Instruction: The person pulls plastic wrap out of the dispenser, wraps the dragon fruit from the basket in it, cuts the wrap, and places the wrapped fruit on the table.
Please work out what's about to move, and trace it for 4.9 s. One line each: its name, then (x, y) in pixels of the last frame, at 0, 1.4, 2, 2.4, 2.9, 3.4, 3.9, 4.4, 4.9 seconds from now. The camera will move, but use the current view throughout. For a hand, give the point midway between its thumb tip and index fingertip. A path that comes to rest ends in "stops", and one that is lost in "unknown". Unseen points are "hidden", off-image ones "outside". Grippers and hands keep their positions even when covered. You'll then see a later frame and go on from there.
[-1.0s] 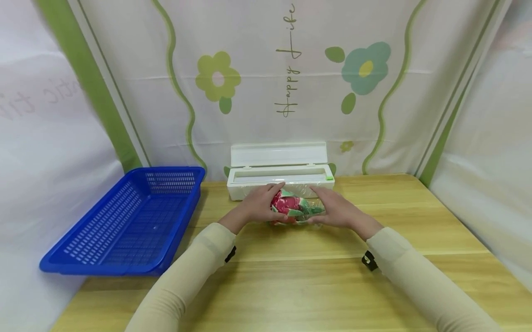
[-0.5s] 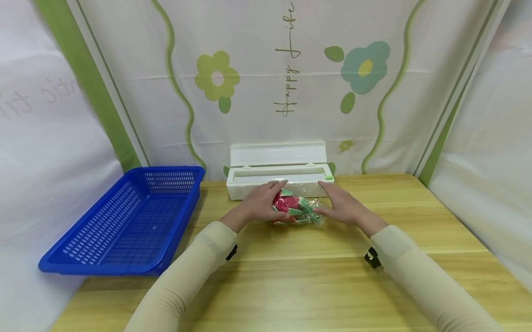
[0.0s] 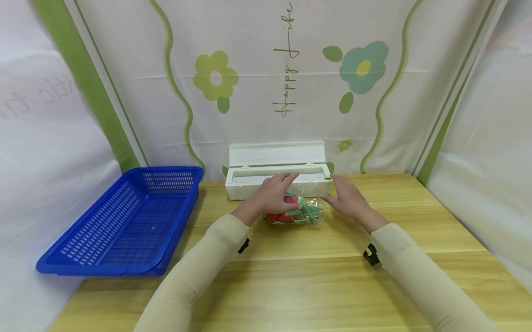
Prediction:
left hand: (301, 190) (327, 182) (330, 180) (328, 182) (325, 182) (326, 181) (325, 180) (320, 181) (312, 179)

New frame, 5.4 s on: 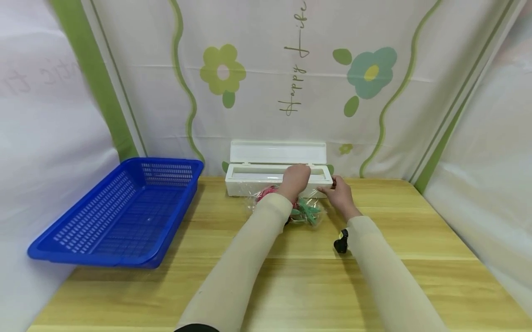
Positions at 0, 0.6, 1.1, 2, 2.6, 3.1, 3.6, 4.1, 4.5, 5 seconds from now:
green slide cutter tab: hidden hidden (295, 176) (274, 177) (264, 176) (257, 176) (253, 176) (251, 176) (246, 176) (241, 175)
left hand: (305, 177) (299, 179) (292, 177) (274, 178) (262, 179) (256, 177) (253, 177) (250, 177) (246, 176) (240, 177)

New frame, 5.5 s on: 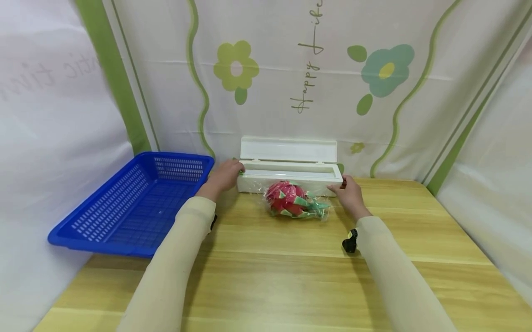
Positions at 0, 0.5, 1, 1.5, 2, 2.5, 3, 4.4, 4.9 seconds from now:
left hand: (238, 173) (240, 173) (239, 173) (240, 174) (242, 172) (247, 175) (252, 178) (251, 180) (252, 184)
right hand: (336, 182) (336, 182) (335, 184) (337, 187) (343, 183) (340, 180) (329, 182) (324, 188) (323, 194)

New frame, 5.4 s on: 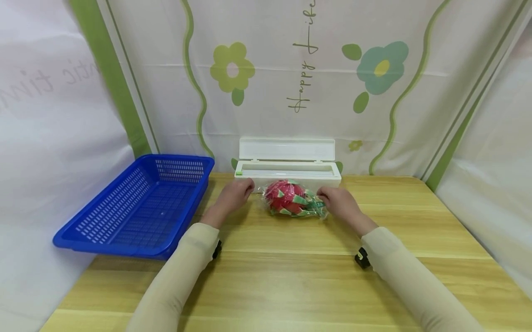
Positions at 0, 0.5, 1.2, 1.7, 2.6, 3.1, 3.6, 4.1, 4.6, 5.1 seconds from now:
left hand: (252, 189) (253, 194) (267, 190) (271, 191) (262, 196) (261, 195) (260, 191) (261, 193) stops
right hand: (320, 197) (320, 201) (317, 195) (306, 202) stops

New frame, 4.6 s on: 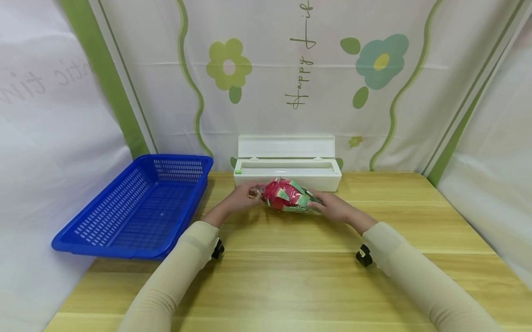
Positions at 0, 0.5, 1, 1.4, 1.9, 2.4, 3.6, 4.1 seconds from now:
right hand: (305, 196) (307, 197) (307, 200) (315, 205) (322, 210) (322, 207) stops

